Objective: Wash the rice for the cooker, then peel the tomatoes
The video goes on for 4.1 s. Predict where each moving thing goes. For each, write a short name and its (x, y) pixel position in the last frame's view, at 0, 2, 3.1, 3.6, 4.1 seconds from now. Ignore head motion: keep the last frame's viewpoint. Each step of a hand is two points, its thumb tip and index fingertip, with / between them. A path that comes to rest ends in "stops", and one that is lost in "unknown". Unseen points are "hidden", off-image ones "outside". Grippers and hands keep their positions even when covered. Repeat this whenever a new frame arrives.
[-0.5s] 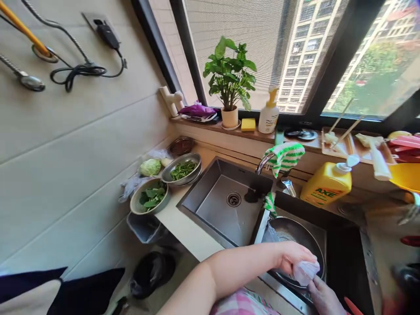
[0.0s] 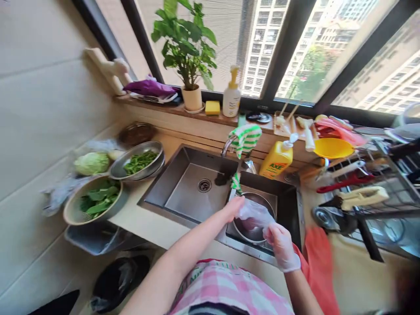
clear plastic bag: (255, 215) (266, 222) (263, 215) (261, 214) (255, 214)
right hand: (270, 224)/(273, 237) (250, 225)/(252, 221) unknown

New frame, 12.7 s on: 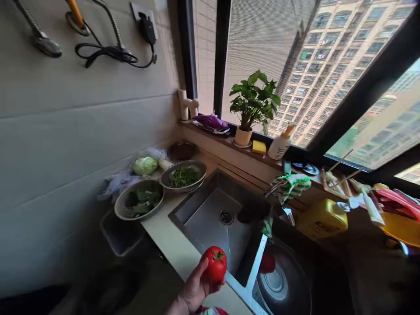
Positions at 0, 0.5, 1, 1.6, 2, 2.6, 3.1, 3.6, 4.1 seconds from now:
red tomato: (215, 264) (205, 265) (133, 310) (53, 282) (68, 267) (68, 260) (78, 254) (85, 248) (91, 251)
kitchen knife: hidden hidden hidden (68, 293) (82, 271) (79, 267) (87, 263) (93, 256) (100, 254)
left hand: (208, 256)/(220, 264) (193, 263)/(209, 265) outside/(125, 292) (16, 290)/(57, 261) (45, 263)/(72, 258) (53, 247)/(74, 252) (68, 244)/(78, 252) (76, 239)/(87, 245) (83, 241)/(91, 243)

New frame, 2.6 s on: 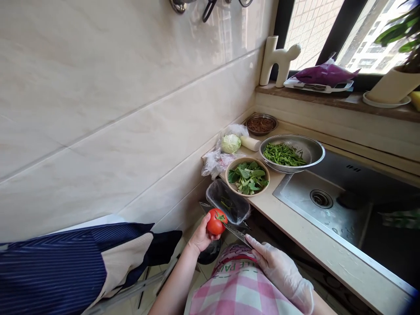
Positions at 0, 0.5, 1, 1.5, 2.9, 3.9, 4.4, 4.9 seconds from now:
red tomato: (216, 222) (218, 218) (218, 214) (221, 217) (281, 208) (277, 205) stops
red tomato: hidden hidden hidden hidden hidden hidden outside (249, 225)
kitchen knife: (235, 231) (235, 228) (234, 223) (234, 221) hidden hidden hidden (283, 245)
left hand: (210, 212)/(219, 217) (215, 210)/(220, 217) (217, 207)/(220, 212) (219, 209)/(219, 211) (281, 217)/(287, 201) outside outside (243, 221)/(252, 221)
right hand: (255, 250)/(246, 237) (251, 246)/(244, 234) (249, 239)/(242, 228) (244, 233)/(240, 224) unknown

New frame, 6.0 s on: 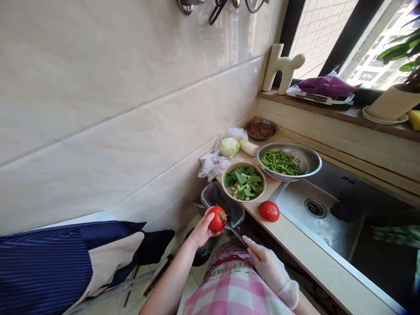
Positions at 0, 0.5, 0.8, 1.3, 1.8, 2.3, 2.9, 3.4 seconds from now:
kitchen knife: (236, 234) (233, 226) (231, 223) (230, 223) (230, 223) (230, 220) (233, 220) (239, 222)
right hand: (248, 249)/(242, 238) (243, 238)/(238, 231) (241, 235)/(236, 228) (236, 234)/(233, 228) (236, 233)/(232, 227) (241, 231)/(235, 225) (242, 232)/(238, 225) (251, 236)/(249, 227)

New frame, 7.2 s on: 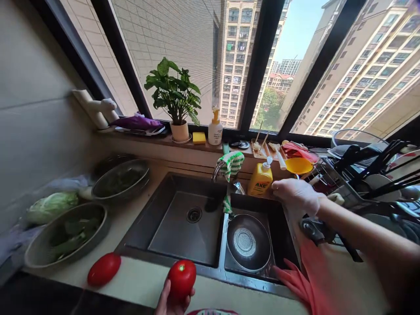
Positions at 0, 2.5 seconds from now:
left hand: (178, 276)/(184, 270) (197, 216)/(196, 203)

